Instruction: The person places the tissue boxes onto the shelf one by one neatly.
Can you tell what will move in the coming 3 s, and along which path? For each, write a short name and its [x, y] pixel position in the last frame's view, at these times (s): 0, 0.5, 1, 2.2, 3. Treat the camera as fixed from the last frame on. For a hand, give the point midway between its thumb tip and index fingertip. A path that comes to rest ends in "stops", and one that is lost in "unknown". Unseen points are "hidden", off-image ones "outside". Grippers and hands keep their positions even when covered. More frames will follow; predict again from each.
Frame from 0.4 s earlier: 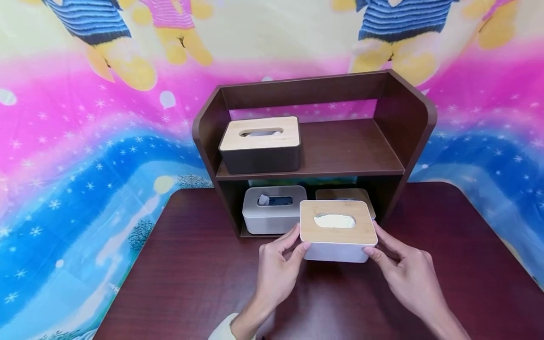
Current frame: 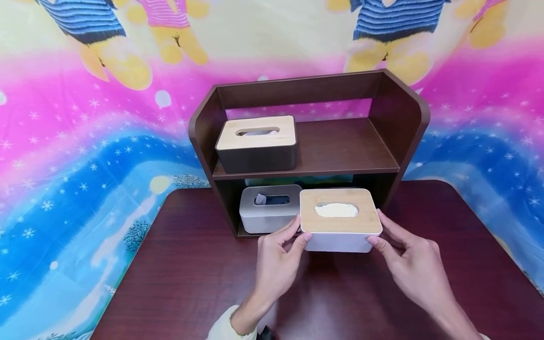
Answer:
white tissue box with bamboo lid: [340, 219] [346, 206] [352, 191] [354, 140] [351, 135]
left hand: [310, 223] [314, 208] [316, 190] [320, 141] [321, 130]
right hand: [376, 224] [385, 209] [395, 194] [395, 137] [394, 125]

